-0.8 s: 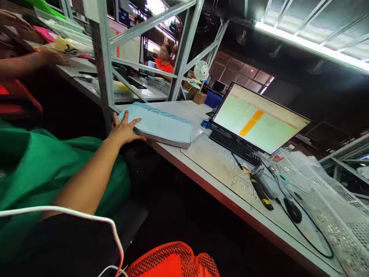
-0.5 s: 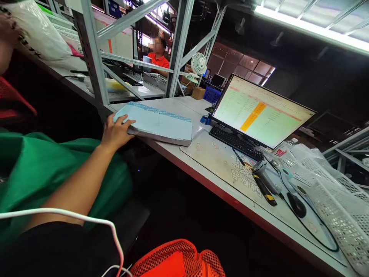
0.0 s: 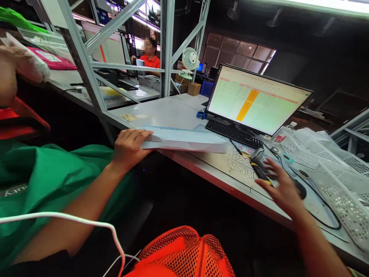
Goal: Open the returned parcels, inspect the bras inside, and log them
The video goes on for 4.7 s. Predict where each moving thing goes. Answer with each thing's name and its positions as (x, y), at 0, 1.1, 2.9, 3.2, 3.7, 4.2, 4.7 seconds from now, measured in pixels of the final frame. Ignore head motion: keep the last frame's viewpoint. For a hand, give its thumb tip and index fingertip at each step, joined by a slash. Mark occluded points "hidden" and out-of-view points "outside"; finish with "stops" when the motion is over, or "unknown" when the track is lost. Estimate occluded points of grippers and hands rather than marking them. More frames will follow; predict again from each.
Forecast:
light blue cardboard box: (180, 139) (198, 151) (209, 154) (204, 143) (192, 132) (192, 128) (173, 124)
white fabric pouch: hidden hidden hidden hidden (196, 156) (194, 156) (267, 107)
left hand: (156, 142)/(153, 133) (176, 174)/(181, 157) (194, 157)/(204, 150) (197, 138)/(202, 127) (194, 120)/(192, 107) (188, 115)/(192, 105) (162, 97)/(152, 92)
right hand: (258, 176)/(266, 157) (227, 145)/(226, 151) (242, 155)/(243, 151) unknown

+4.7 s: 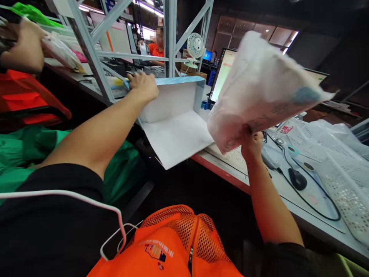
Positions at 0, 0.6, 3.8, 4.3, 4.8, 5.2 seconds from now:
light blue cardboard box: (172, 112) (162, 99) (170, 120) stops
white fabric pouch: (262, 91) (244, 132) (204, 177) (206, 163) (208, 148) (205, 151)
left hand: (159, 84)/(149, 79) (166, 92)/(146, 78) unknown
right hand: (242, 126)/(239, 128) (244, 142)/(247, 141) (245, 181)/(231, 180) (256, 148)/(255, 145) (219, 145)/(220, 136) (222, 135)/(220, 139)

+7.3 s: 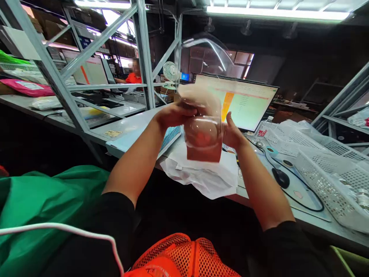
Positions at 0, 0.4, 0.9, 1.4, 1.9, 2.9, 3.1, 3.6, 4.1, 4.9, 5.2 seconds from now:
beige bra with clear plastic form and tags: (201, 119) (206, 137) (208, 143) (209, 142) (210, 140) (203, 162) (204, 161) (203, 161) (202, 160) (206, 160) (208, 154)
left hand: (196, 113)/(200, 109) (203, 138)/(210, 136) (205, 143)/(204, 139) (205, 143)/(205, 139) (212, 134)/(206, 132) (197, 146)/(195, 146) (199, 165)/(198, 159) (188, 179)/(200, 166) (189, 178)/(203, 170) (197, 183)/(209, 169) (193, 177)/(208, 171)

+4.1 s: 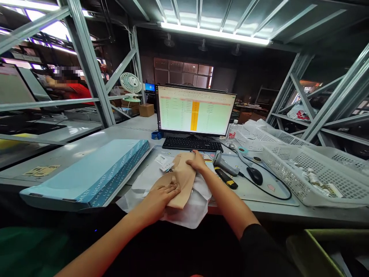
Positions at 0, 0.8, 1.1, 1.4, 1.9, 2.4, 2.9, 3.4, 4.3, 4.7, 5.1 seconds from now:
beige bra with clear plastic form and tags: (179, 178) (183, 178) (184, 171) (185, 177) (190, 182) (186, 181) (186, 183) (182, 180) (187, 180) stops
left hand: (165, 206)/(181, 190) (176, 210)/(188, 188) (169, 205)/(187, 191) (176, 207)/(187, 198) (172, 193)/(175, 173) (158, 166)/(160, 161) (167, 175)/(168, 172) (154, 159)/(154, 167) (173, 169)/(163, 166) (177, 174)/(163, 166) (179, 178)/(165, 166)
right hand: (186, 156)/(188, 152) (190, 164)/(190, 154) (190, 160)/(191, 148) (191, 160)/(195, 148) (193, 160)/(198, 148) (193, 160)/(198, 148) (193, 161)/(197, 149) stops

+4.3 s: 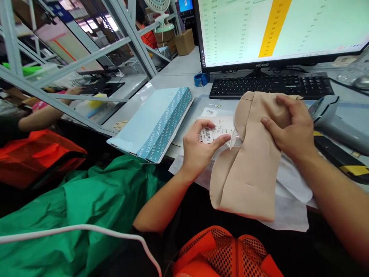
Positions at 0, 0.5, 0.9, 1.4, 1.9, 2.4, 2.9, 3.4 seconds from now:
left hand: (230, 135)/(214, 130) (236, 142)/(213, 129) (238, 149)/(216, 130) (237, 153)/(215, 129) (232, 145)/(212, 130) (234, 140)/(213, 131) (215, 129)/(207, 133) (236, 135)/(223, 137)

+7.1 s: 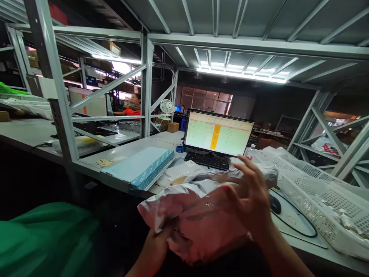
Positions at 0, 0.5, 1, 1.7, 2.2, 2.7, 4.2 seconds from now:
gray plastic mailer bag: (199, 215) (199, 217) (202, 231) (209, 225) (202, 209) (200, 202) (203, 203)
left hand: (178, 222)/(175, 217) (182, 224)/(178, 224) (164, 213)/(165, 208) (180, 229)/(178, 213) (175, 202)/(172, 195) (183, 171)/(183, 170) (190, 179)/(183, 176)
right hand: (227, 185)/(235, 168) (233, 209)/(225, 187) (244, 229)/(221, 203) (237, 211)/(233, 200) (233, 212)/(236, 196) (233, 209)/(239, 193) (235, 205)/(242, 192)

